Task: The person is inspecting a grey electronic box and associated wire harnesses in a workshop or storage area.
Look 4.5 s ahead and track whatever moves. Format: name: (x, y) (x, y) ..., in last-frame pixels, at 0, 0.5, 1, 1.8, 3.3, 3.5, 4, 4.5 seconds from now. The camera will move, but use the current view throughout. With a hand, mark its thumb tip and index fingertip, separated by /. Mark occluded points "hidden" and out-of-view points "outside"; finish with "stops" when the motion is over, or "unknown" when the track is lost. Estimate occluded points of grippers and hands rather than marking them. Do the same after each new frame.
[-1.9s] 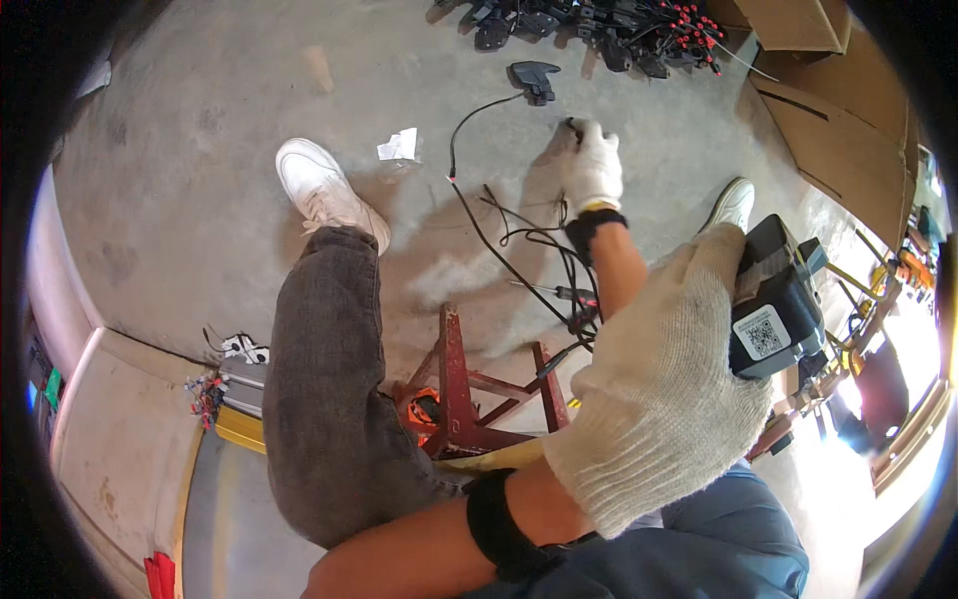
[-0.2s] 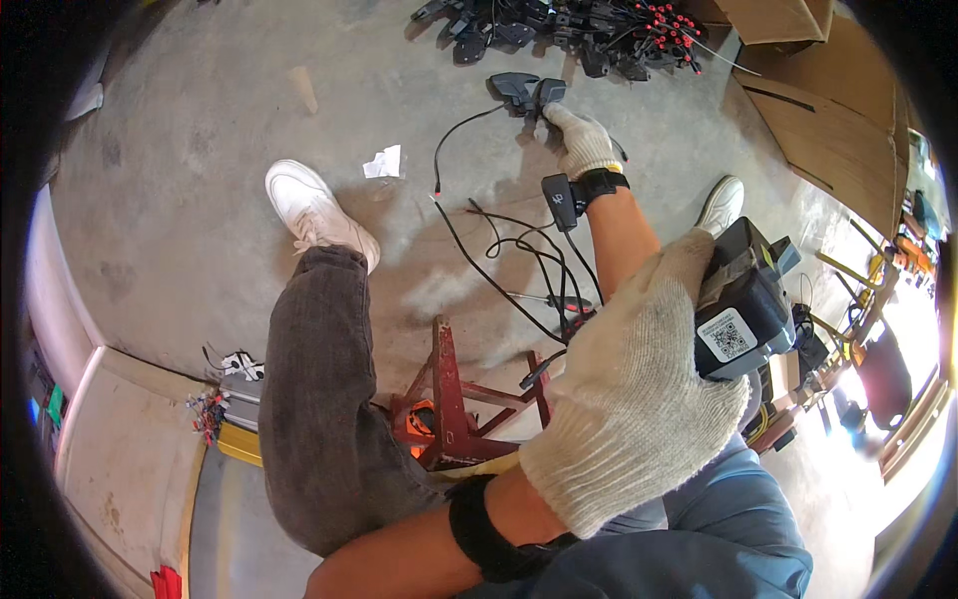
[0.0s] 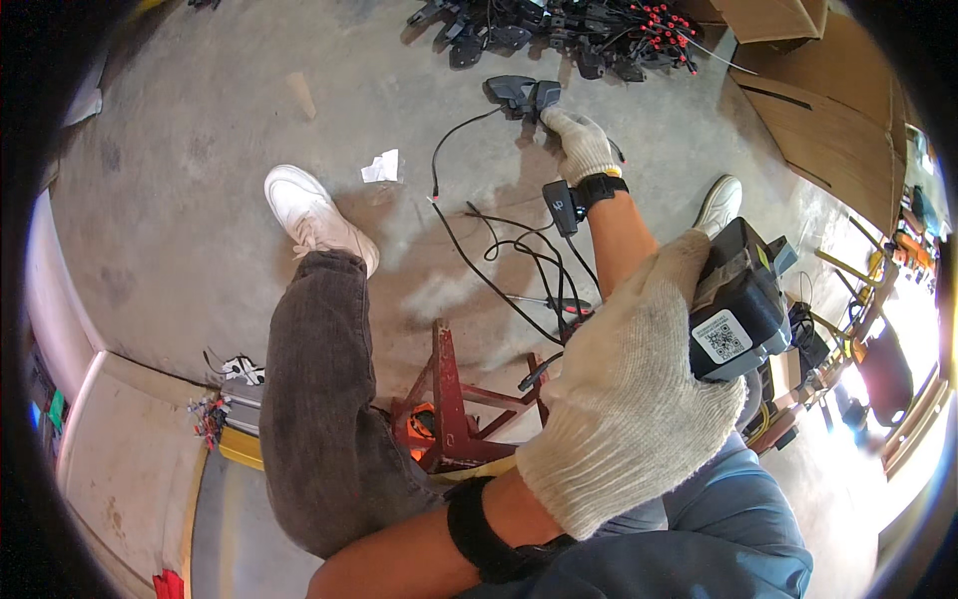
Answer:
grey and black electronic box: (739, 301) (740, 304) (652, 241) (549, 154) (604, 314) (485, 445) (518, 551) (533, 532)
large red and black screwdriver: (561, 304) (561, 304) (561, 304) (561, 304) (608, 314) (687, 366) (699, 535) (678, 561)
left hand: (715, 363)/(698, 252) (715, 367)/(701, 246) (619, 330)/(634, 289) (510, 282)/(553, 198) (639, 405)/(635, 211) (470, 572)/(562, 276) outside/(579, 452) (520, 596)/(607, 436)
right hand: (547, 108)/(541, 118) (562, 113)/(553, 120) (560, 225)/(556, 232) (579, 315)/(576, 319) (613, 330)/(621, 315) (680, 393)/(688, 353) (686, 550)/(710, 513) (668, 564)/(699, 542)

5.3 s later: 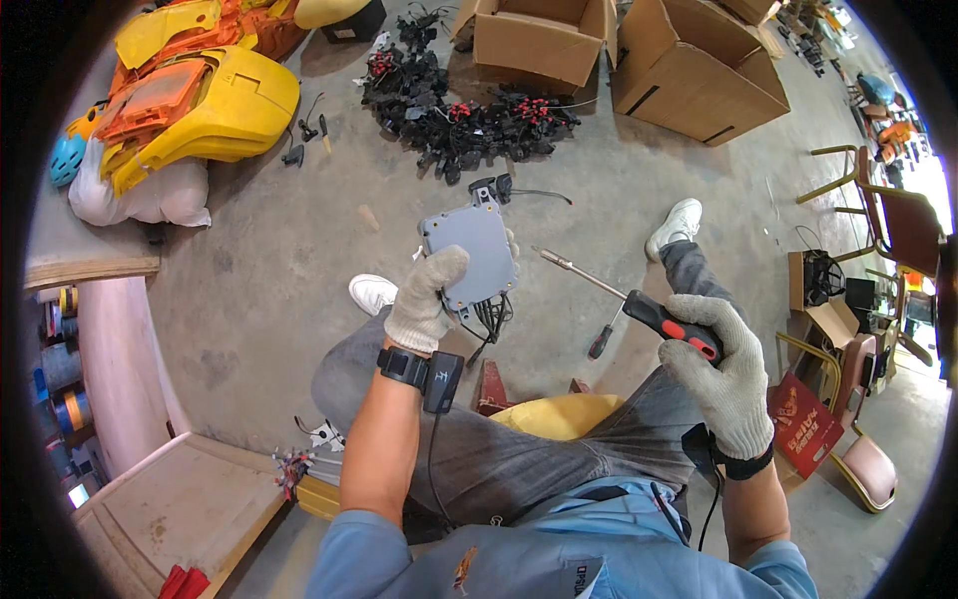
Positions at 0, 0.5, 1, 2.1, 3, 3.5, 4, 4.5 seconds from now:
grey and black electronic box: (470, 253) (469, 251) (475, 251) (474, 252) (473, 247) (472, 249) (465, 250) (436, 231)
large red and black screwdriver: (641, 307) (638, 314) (636, 324) (640, 325) (671, 303) (662, 304) (612, 320) (619, 326)
left hand: (463, 256)/(491, 220) (460, 254)/(489, 221) (472, 258)/(492, 222) (468, 252)/(492, 220) (467, 249)/(488, 218) (467, 248)/(485, 219) (462, 259)/(480, 227) (419, 229)/(445, 207)
right hand: (669, 354)/(674, 312) (668, 360)/(673, 316) (667, 371)/(672, 329) (672, 367)/(674, 328) (700, 335)/(701, 306) (691, 331)/(691, 304) (646, 331)/(641, 315) (641, 332)/(636, 326)

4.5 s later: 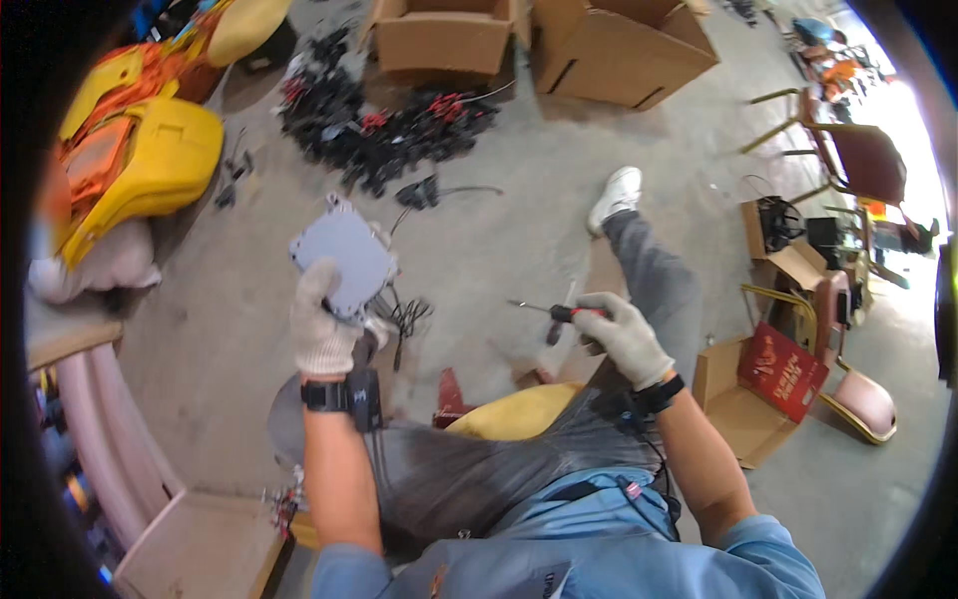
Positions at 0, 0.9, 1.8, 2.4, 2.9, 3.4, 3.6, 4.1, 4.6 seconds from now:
grey and black electronic box: (344, 258) (314, 259) (350, 257) (352, 268) (357, 266) (377, 254) (395, 238) (414, 228) (418, 242)
large red and black screwdriver: (561, 313) (576, 298) (546, 304) (541, 299) (575, 291) (530, 331) (521, 329) (528, 305) (529, 302)
left hand: (324, 260)/(353, 230) (292, 257)/(317, 222) (306, 256)/(348, 220) (324, 266)/(369, 220) (329, 261)/(373, 218) (363, 242)/(389, 223) (386, 220)/(414, 219) (408, 212)/(434, 215) (410, 218)/(421, 223)
right hand: (581, 317)/(578, 311) (602, 288)/(584, 302) (595, 306)/(574, 300) (588, 337)/(557, 305) (595, 294)/(576, 289) (523, 325)/(519, 324) (511, 325)/(514, 321) (516, 296)/(521, 302) (522, 318)/(529, 316)

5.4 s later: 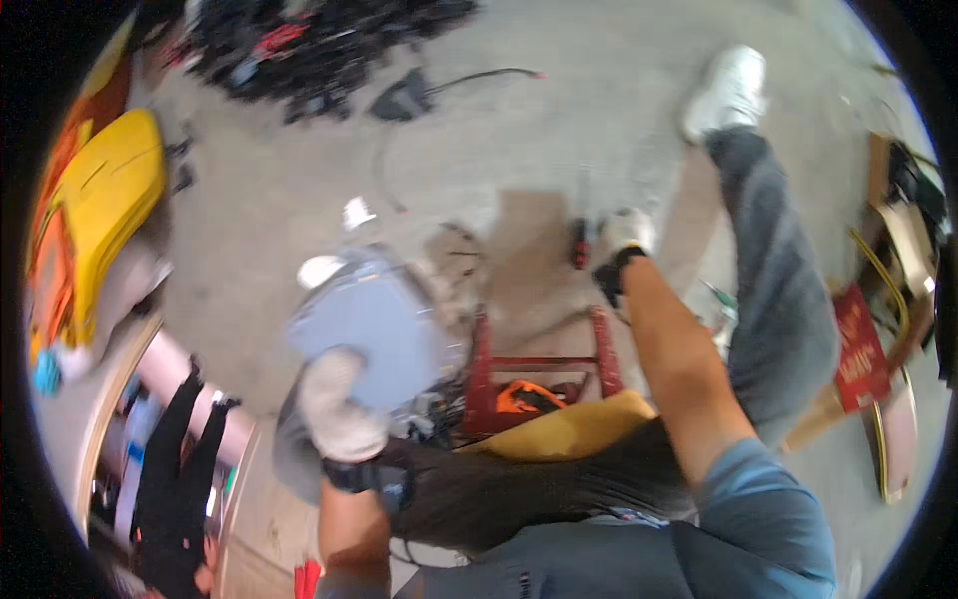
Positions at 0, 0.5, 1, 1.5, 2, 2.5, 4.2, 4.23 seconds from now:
grey and black electronic box: (367, 332) (390, 331) (373, 330) (388, 326) (390, 330) (425, 335) (674, 357) (671, 355)
left hand: (353, 362)/(375, 274) (380, 365)/(411, 255) (346, 370)/(374, 270) (376, 357)/(403, 252) (385, 359)/(415, 262) (428, 367)/(435, 285) (400, 132)/(396, 144) (398, 123)/(394, 138)
right hand: (606, 221)/(609, 226) (615, 211)/(622, 219) (598, 232)/(599, 239) (622, 204)/(629, 216) (610, 212)/(612, 219) (626, 212)/(626, 219) (687, 257)/(663, 270) (683, 258)/(662, 272)

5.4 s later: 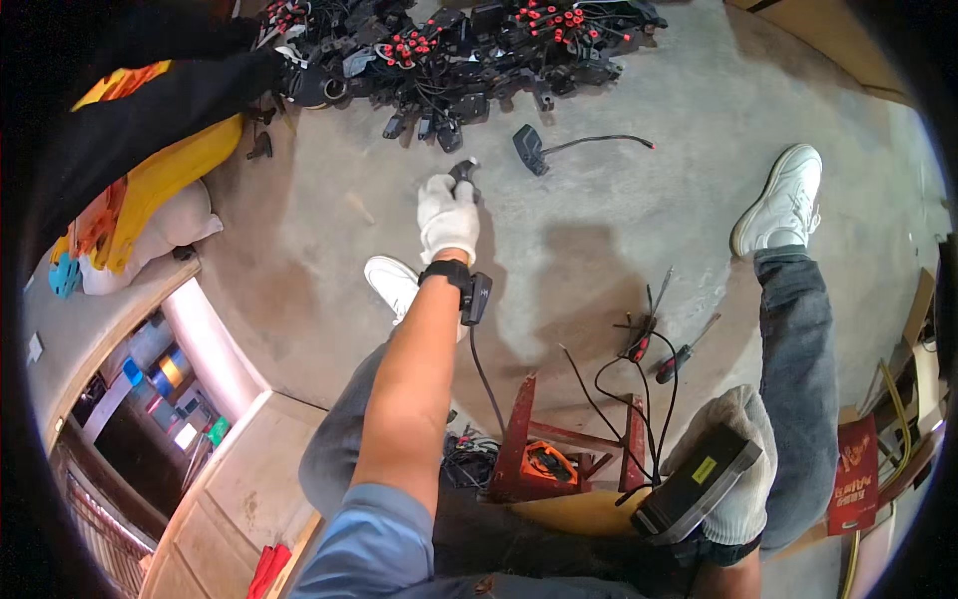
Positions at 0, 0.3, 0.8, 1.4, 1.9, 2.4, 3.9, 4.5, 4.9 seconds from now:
grey and black electronic box: (698, 482) (704, 491) (701, 490) (702, 486) (699, 477) (696, 479) (684, 469) (621, 504) (622, 500)
black plastic switch with cable: (530, 148) (530, 148) (540, 157) (548, 171) (535, 161) (504, 161) (505, 181) stops
left hand: (469, 183)/(443, 172) (538, 156)/(495, 154) (548, 173)/(557, 153) (543, 179)/(542, 183) (534, 174)/(545, 181) (502, 172)/(517, 177) (605, 533)/(640, 425) (614, 557)/(614, 504) (612, 556)/(625, 511)
right hand: (732, 412)/(717, 421) (737, 413)/(723, 424) (735, 415)/(725, 426) (746, 406)/(728, 421) (737, 407)/(727, 413) (732, 407)/(721, 413) (745, 427)/(723, 421) (670, 466)/(653, 455) (674, 461)/(660, 448)

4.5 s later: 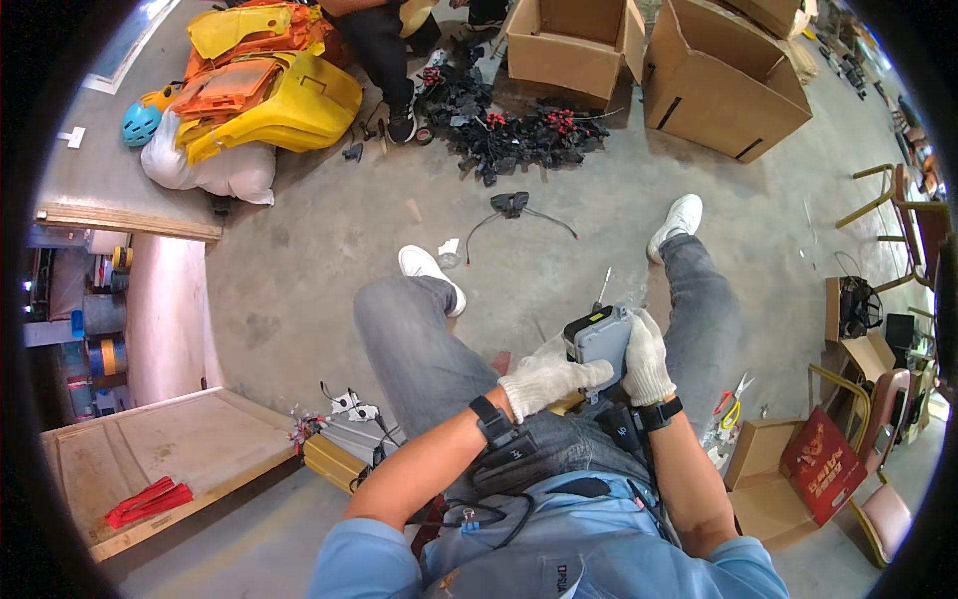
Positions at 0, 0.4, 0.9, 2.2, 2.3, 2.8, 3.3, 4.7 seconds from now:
grey and black electronic box: (599, 349) (598, 347) (576, 330) (578, 332) (579, 334) (581, 339) stops
left hand: (607, 371)/(593, 350) (604, 365)/(603, 344) (573, 338)/(584, 329) (571, 335)/(592, 316) (575, 337)/(594, 318) (580, 350)/(597, 326) (585, 350)/(598, 335) (581, 357)/(599, 328)
right hand: (626, 312)/(612, 313) (628, 312)/(617, 317) (622, 311)/(626, 307) (633, 327)/(632, 317) (636, 324)/(638, 310) (626, 329)/(628, 319) (628, 332)/(634, 317) (628, 333)/(634, 314)

